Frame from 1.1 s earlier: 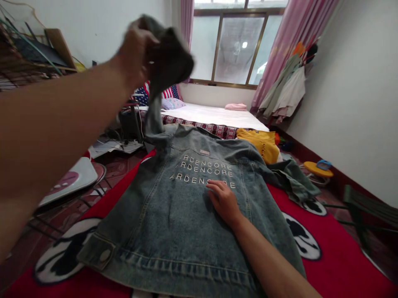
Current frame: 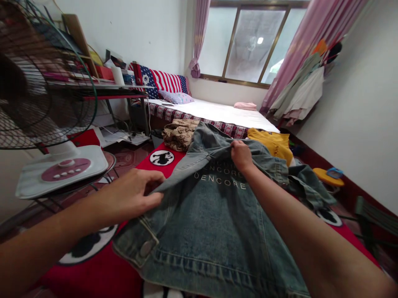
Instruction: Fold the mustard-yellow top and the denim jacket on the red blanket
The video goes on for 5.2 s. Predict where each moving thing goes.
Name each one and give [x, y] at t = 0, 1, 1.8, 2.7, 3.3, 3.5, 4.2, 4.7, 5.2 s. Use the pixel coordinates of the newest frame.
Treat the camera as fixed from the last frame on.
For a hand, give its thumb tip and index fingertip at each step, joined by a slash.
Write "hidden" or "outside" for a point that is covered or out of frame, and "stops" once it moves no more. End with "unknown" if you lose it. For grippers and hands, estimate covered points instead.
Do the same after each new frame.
blue denim jacket: [215, 203] [226, 195] [228, 185] [232, 200] [229, 201] [230, 202] [231, 193] [229, 193] [227, 192]
left hand: [163, 195]/[162, 198] [207, 184]/[200, 167] [196, 182]/[204, 168] [207, 183]/[204, 171] [207, 183]/[204, 172] [203, 176]/[201, 166] [193, 161]/[193, 154] [221, 148]/[221, 138] [204, 141]/[200, 133]
right hand: [235, 147]/[230, 146] [226, 154]/[225, 148] [214, 139]/[217, 131] [270, 171]/[271, 163] unknown

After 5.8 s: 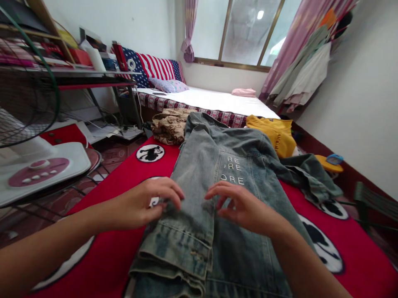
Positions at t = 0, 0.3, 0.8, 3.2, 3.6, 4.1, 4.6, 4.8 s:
blue denim jacket: [221, 190] [222, 188] [220, 188] [225, 196] [221, 195] [217, 192] [207, 187] [202, 183]
left hand: [164, 207]/[180, 210] [138, 267]/[182, 236] unknown
right hand: [217, 211]/[203, 202] [219, 205]/[203, 207] [228, 221]/[207, 222] unknown

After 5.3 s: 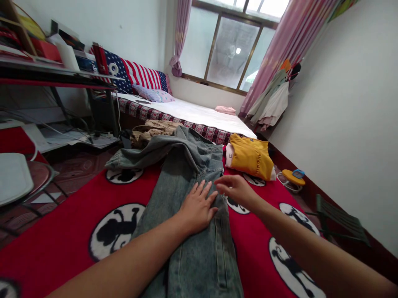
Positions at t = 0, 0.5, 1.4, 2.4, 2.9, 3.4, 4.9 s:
blue denim jacket: [190, 203] [189, 192] [187, 209] [182, 213] [182, 210] [197, 208] [193, 207]
left hand: [218, 209]/[217, 192] [219, 210]/[218, 192] [200, 198]/[207, 203] [122, 162]/[111, 166] unknown
right hand: [216, 187]/[214, 189] [214, 157]/[214, 148] [203, 183]/[202, 173] [201, 190]/[203, 177] [201, 189]/[204, 177] [234, 184]/[222, 178] [224, 198]/[221, 198]

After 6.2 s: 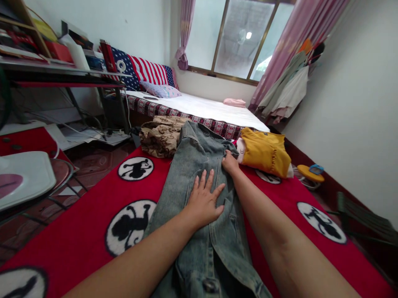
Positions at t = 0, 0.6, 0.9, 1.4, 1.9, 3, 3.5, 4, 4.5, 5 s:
blue denim jacket: [199, 199] [198, 216] [197, 224] [202, 247] [201, 227] [203, 195] [200, 200] [199, 211] [198, 220] [205, 199]
left hand: [225, 206]/[225, 184] [225, 209]/[224, 186] [205, 244]/[219, 215] outside/[205, 294] [165, 227]/[174, 221] [200, 182]/[199, 185] [193, 182]/[191, 183] [191, 191]/[192, 173] [126, 278]/[166, 246] [171, 248]/[172, 246]
right hand: [225, 158]/[226, 151] [242, 235]/[237, 213] [251, 290]/[240, 272] outside [267, 268]/[255, 248] [231, 141]/[229, 140] [212, 162]/[216, 151] [218, 207]/[212, 190] [245, 282]/[225, 243] [238, 221]/[228, 219]

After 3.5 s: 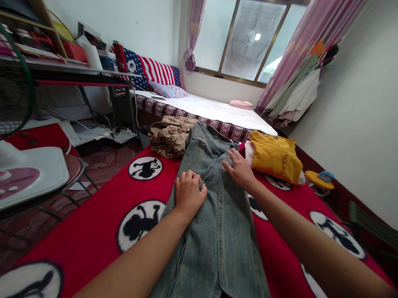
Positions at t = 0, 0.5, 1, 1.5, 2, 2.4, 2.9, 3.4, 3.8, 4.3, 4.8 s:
blue denim jacket: [208, 203] [208, 214] [209, 225] [216, 204] [225, 157] [214, 175] [215, 175] [215, 176] [213, 181] stops
left hand: [202, 185]/[200, 185] [200, 194]/[202, 176] [137, 280]/[178, 251] [185, 253]/[185, 251] [218, 127]/[210, 112] [216, 173]/[212, 162] [213, 171]/[209, 164] [211, 167]/[208, 158] [215, 162]/[207, 155] [208, 161]/[209, 159] [203, 161]/[203, 161]
right hand: [221, 165]/[225, 154] [227, 212]/[221, 193] [257, 294]/[237, 251] [251, 228]/[240, 226] [263, 145]/[266, 140] [230, 171]/[236, 164] [257, 176]/[261, 170] [233, 170]/[232, 164] [220, 178]/[209, 171] [241, 168]/[245, 163] unknown

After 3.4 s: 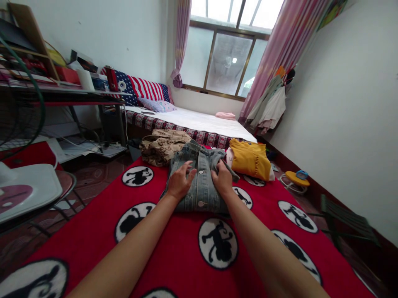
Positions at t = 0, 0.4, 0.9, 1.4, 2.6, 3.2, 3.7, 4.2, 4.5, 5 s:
blue denim jacket: [200, 178] [198, 182] [199, 180] [199, 181] [200, 181] [200, 181] [200, 193] [197, 193] [196, 193] [201, 177]
left hand: [195, 170]/[192, 163] [198, 166]/[192, 161] [192, 165]/[193, 164] [187, 165]/[188, 165] [201, 189]/[197, 179] [180, 178]/[174, 168] [173, 198]/[176, 198] [195, 177]/[193, 166] [179, 174]/[170, 163] [183, 154]/[186, 141]
right hand: [214, 171]/[213, 167] [202, 178]/[193, 173] [218, 168]/[222, 165] unknown

